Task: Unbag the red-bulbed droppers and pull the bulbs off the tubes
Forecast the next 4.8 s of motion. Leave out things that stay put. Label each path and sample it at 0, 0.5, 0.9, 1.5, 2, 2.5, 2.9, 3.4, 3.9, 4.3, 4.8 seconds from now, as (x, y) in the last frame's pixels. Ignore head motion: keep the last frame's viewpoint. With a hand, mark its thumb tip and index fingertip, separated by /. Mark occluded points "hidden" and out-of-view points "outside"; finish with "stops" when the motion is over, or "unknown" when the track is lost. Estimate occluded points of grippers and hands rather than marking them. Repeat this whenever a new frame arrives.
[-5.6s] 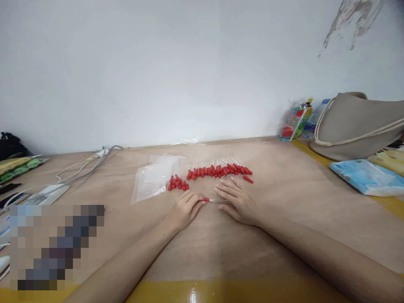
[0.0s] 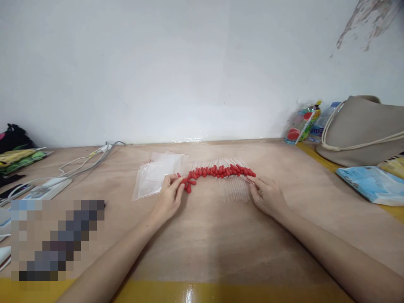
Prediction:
red rubber bulb: (190, 175) (190, 175) (189, 174) (185, 160) (208, 202) (211, 206) (212, 209) (188, 187) (170, 171) (172, 173) hidden
clear glass dropper tube: hidden hidden hidden hidden (220, 202) (220, 206) (219, 210) (225, 204) (244, 178) (243, 188) hidden
left hand: (183, 186)/(187, 180) (186, 176)/(182, 176) (187, 169)/(185, 171) (185, 162)/(185, 162) (207, 205)/(206, 204) (212, 208)/(217, 202) (214, 211)/(215, 210) (205, 210)/(208, 208) (172, 173)/(170, 167) (177, 170)/(175, 169) (197, 176)/(192, 178)
right hand: (252, 184)/(247, 178) (245, 186)/(243, 185) (240, 193)/(241, 188) (251, 181)/(248, 175) (224, 206)/(218, 194) (221, 208)/(213, 201) (222, 212)/(214, 207) (234, 207)/(224, 203) (248, 183)/(245, 182) (240, 189)/(240, 188) (238, 191)/(240, 187)

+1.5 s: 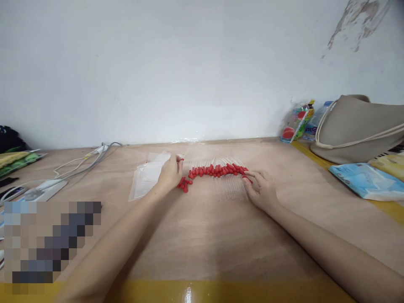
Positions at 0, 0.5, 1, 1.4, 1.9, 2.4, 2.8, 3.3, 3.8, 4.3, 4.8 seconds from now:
red rubber bulb: (182, 160) (204, 201) (207, 205) (208, 208) (184, 187) (167, 171) (168, 173) hidden hidden hidden hidden
clear glass dropper tube: hidden (216, 201) (216, 205) (216, 209) (221, 203) (240, 177) (239, 187) hidden hidden hidden hidden
red rubber bulb: hidden hidden (191, 174) (191, 174) (191, 174) (191, 174) (191, 174) (191, 173) (183, 171) (207, 204) (210, 206)
clear glass dropper tube: hidden hidden hidden hidden hidden hidden hidden hidden (189, 165) (221, 201) (217, 206)
left hand: (181, 163)/(182, 163) (203, 205)/(203, 203) (209, 208)/(213, 201) (210, 210)/(212, 209) (201, 209)/(204, 208) (168, 173)/(167, 168) (173, 170)/(172, 170) (194, 176)/(189, 178) (181, 174)/(180, 177) (202, 208)/(204, 205) (212, 209)/(215, 204)
right hand: (247, 180)/(244, 174) (221, 205)/(214, 193) (217, 207)/(210, 200) (219, 210)/(210, 206) (230, 206)/(220, 202) (244, 182)/(241, 181) (236, 188)/(237, 187) (234, 190)/(236, 186) (237, 187)/(237, 183) (221, 207)/(215, 190) (217, 207)/(213, 207)

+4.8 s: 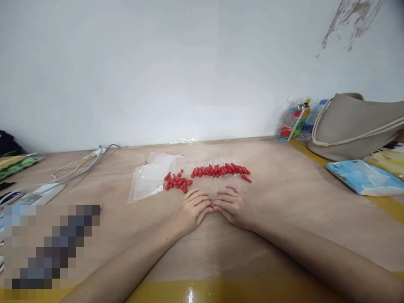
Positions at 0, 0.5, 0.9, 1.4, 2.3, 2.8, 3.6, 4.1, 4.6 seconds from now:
red rubber bulb: (210, 205) (209, 210) (209, 210) (179, 183) hidden hidden hidden hidden hidden
clear glass dropper tube: (217, 205) (218, 210) (219, 210) (234, 180) hidden hidden hidden hidden hidden
red rubber bulb: (193, 173) (193, 173) (193, 173) (193, 173) (193, 173) (194, 173) (197, 188) (205, 200) (207, 203)
clear glass dropper tube: hidden hidden hidden hidden hidden hidden (211, 181) (217, 200) (215, 204)
left hand: (212, 209)/(215, 204) (210, 212)/(211, 211) (209, 213)/(211, 212) (178, 185)/(181, 180) (193, 176)/(183, 176) (192, 177)/(184, 181) (197, 189)/(196, 191) (208, 203)/(208, 196) (209, 206)/(212, 203)
right hand: (216, 207)/(213, 207) (219, 210)/(214, 209) (222, 212)/(215, 212) (239, 184)/(234, 179) (229, 193)/(233, 187) (232, 191)/(232, 188) (235, 187)/(233, 175) (219, 200)/(215, 198) (219, 206)/(215, 206)

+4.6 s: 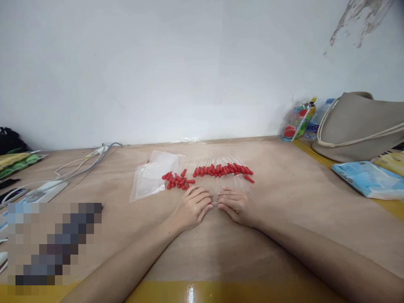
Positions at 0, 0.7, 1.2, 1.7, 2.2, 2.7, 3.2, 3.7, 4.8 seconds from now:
red rubber bulb: (209, 203) (199, 202) (172, 170) hidden hidden hidden hidden hidden hidden
clear glass dropper tube: (217, 204) (231, 193) (222, 180) hidden hidden hidden hidden hidden hidden
red rubber bulb: hidden hidden hidden hidden (184, 160) (206, 199) (211, 202) (211, 206) (161, 180)
clear glass dropper tube: hidden hidden hidden hidden (189, 151) (219, 199) (218, 203) (219, 206) (227, 181)
left hand: (211, 206)/(214, 203) (199, 201)/(201, 201) (172, 173)/(171, 170) (187, 170)/(181, 172) (183, 162)/(180, 163) (206, 202)/(206, 200) (213, 205)/(216, 202) (212, 208)/(213, 207) (161, 183)/(158, 180)
right hand: (220, 206)/(216, 206) (235, 195)/(230, 193) (226, 184)/(225, 187) (213, 196)/(219, 190) (220, 191)/(221, 181) (221, 202)/(215, 192) (220, 203)/(217, 203) (223, 205)/(219, 205) (231, 184)/(227, 182)

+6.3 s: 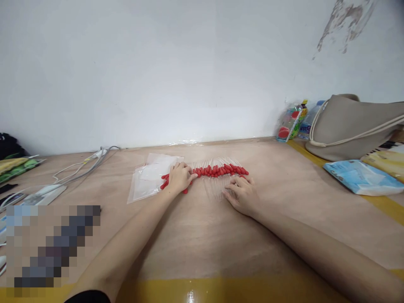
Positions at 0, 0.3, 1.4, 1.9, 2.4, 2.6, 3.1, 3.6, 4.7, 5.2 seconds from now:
red rubber bulb: (191, 172) (190, 169) (206, 203) (206, 207) (205, 213) (204, 213) (168, 178) (158, 180) hidden hidden
clear glass dropper tube: hidden (195, 161) (212, 203) (213, 208) (213, 212) (214, 213) (217, 187) (208, 190) hidden hidden
red rubber bulb: hidden hidden (192, 175) (192, 175) (192, 175) (192, 175) (192, 175) (192, 175) (192, 174) (197, 203)
left hand: (196, 173)/(191, 175) (188, 173)/(187, 175) (208, 206)/(212, 202) (207, 209)/(211, 206) (206, 214)/(208, 213) (203, 215)/(207, 215) (167, 180)/(172, 175) (162, 176)/(161, 176) (193, 171)/(187, 176) (195, 206)/(196, 205)
right hand: (225, 191)/(226, 190) (226, 190)/(225, 188) (214, 206)/(207, 202) (217, 208)/(210, 206) (221, 212)/(212, 210) (223, 213)/(214, 211) (221, 190)/(215, 186) (206, 192)/(209, 189) (218, 199)/(219, 199) (216, 208)/(211, 190)

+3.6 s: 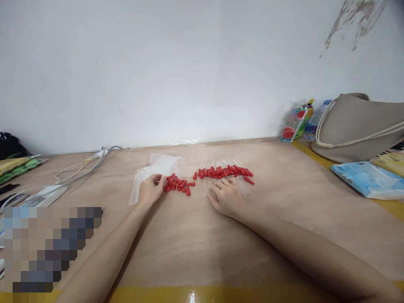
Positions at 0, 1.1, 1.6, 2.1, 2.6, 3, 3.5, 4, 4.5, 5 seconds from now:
red rubber bulb: (195, 176) (195, 175) (202, 206) (208, 209) (207, 213) (204, 213) (179, 182) hidden hidden hidden
clear glass dropper tube: hidden hidden (217, 204) (217, 209) (216, 212) (218, 213) (221, 189) (211, 189) hidden hidden
left hand: (164, 177)/(164, 177) (196, 172)/(190, 177) (199, 209)/(200, 207) (211, 214)/(213, 206) (210, 214)/(211, 214) (203, 215)/(206, 214) (182, 181)/(184, 174) (198, 194)/(195, 182) (193, 192)/(195, 181) (206, 176)/(199, 176)
right hand: (209, 194)/(212, 191) (222, 201)/(223, 201) (221, 211)/(215, 192) (220, 211)/(211, 205) (219, 216)/(212, 211) (227, 214)/(218, 210) (223, 191)/(217, 188) (211, 190)/(211, 190) (202, 199)/(211, 193) (230, 199)/(230, 197)

